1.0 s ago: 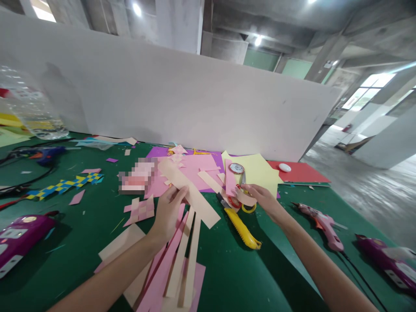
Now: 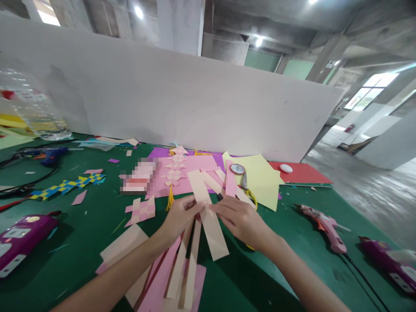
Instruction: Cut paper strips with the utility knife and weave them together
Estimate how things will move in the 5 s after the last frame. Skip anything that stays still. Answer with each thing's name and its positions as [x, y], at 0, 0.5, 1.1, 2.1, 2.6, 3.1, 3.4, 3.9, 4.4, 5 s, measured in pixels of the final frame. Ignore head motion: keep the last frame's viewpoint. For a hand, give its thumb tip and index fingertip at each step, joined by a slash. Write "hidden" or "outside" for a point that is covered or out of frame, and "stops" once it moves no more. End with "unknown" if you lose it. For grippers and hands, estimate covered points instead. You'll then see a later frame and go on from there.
wide peach paper strip: [207, 213] [203, 216] [210, 226] [197, 237] [195, 242] [195, 243] [194, 244] [195, 245] [199, 246] [204, 241]
left hand: [206, 203]/[206, 207] [205, 200]/[203, 212] [215, 213]/[218, 228] [221, 222]/[218, 231] [218, 218]/[217, 230] [218, 217]/[218, 234] [219, 217]/[217, 235] [220, 217]/[218, 236] [224, 225]/[219, 242] [222, 227]/[218, 247]
right hand: [222, 214]/[208, 206] [224, 201]/[217, 196] [220, 214]/[209, 210] [213, 210]/[210, 215] [217, 205]/[212, 212] [217, 207]/[211, 213] [216, 206]/[212, 215] [219, 205]/[212, 212] [220, 204]/[218, 215] [227, 198]/[237, 215]

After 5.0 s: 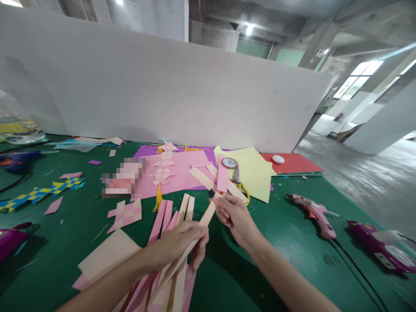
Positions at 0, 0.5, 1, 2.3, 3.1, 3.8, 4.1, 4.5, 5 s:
wide peach paper strip: [190, 244] [193, 238] [198, 231] [203, 224] [206, 218] [210, 214] [211, 212] [215, 207] [215, 206]
right hand: [215, 195]/[226, 213] [201, 215]/[207, 225] [204, 209]/[215, 220] [206, 209]/[216, 217] [204, 217]/[209, 224] [211, 208]/[216, 215] [203, 220]/[206, 227] [210, 212]/[214, 219] [210, 211]/[214, 218]

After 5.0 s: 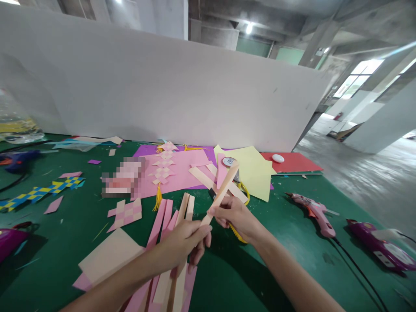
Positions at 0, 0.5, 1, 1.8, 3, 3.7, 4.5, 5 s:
wide peach paper strip: [215, 205] [215, 204] [215, 203] [215, 200] [221, 196] stops
left hand: [211, 225]/[208, 246] [212, 225]/[209, 248] [211, 225]/[209, 249] [211, 223]/[210, 244] [210, 221]/[209, 236] [211, 221]/[213, 237] stops
right hand: [210, 210]/[214, 217] [205, 218]/[209, 225] [205, 216]/[210, 224] [205, 217]/[208, 223] [209, 210]/[212, 219] [206, 215]/[210, 227] stops

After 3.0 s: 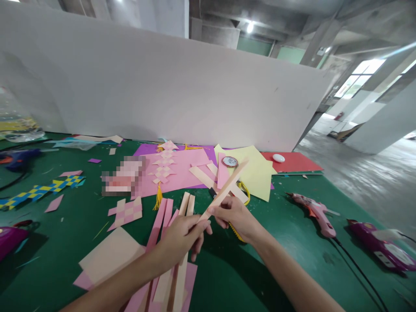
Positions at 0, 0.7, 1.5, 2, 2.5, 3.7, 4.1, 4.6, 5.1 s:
wide peach paper strip: [221, 196] [221, 196] [222, 196] [221, 197] [219, 200] [215, 209] [210, 211] [209, 215] [205, 219]

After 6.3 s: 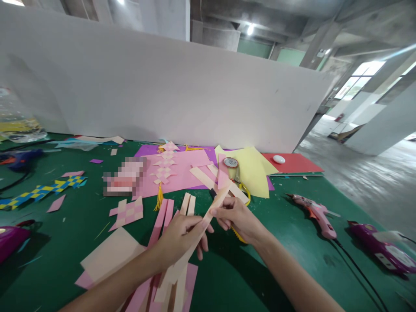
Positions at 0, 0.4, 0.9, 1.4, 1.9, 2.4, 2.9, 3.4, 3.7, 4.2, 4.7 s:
wide peach paper strip: [201, 229] [200, 230] [198, 236] [199, 236] [198, 237] [197, 238] [195, 240] [190, 248] [189, 247] [184, 250] [181, 249]
right hand: [211, 212]/[214, 219] [208, 214]/[211, 221] [207, 214]/[211, 222] [207, 214]/[211, 221] [208, 214]/[211, 222] [208, 212]/[213, 220] [207, 214]/[213, 221] [206, 215]/[213, 222] [212, 210]/[216, 215] [214, 206]/[221, 212] [208, 220]/[211, 224]

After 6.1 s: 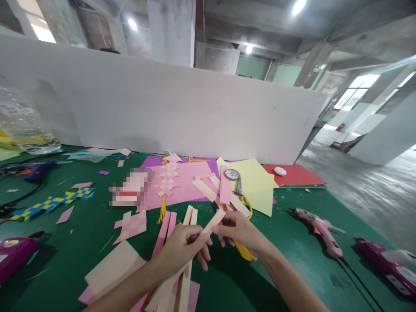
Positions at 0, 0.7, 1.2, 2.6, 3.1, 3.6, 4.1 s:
wide peach paper strip: [188, 255] [209, 236] [217, 227] [217, 224] [224, 221] [214, 241] [214, 240]
left hand: [212, 233]/[211, 248] [214, 239]/[213, 253] [212, 234]/[214, 248] [213, 234]/[214, 245] [215, 240]/[216, 252] stops
right hand: [214, 227]/[215, 232] [232, 213]/[234, 217] [223, 221]/[223, 228] [219, 218]/[224, 236] [228, 211]/[233, 229] [218, 221]/[219, 226] [227, 216]/[228, 220]

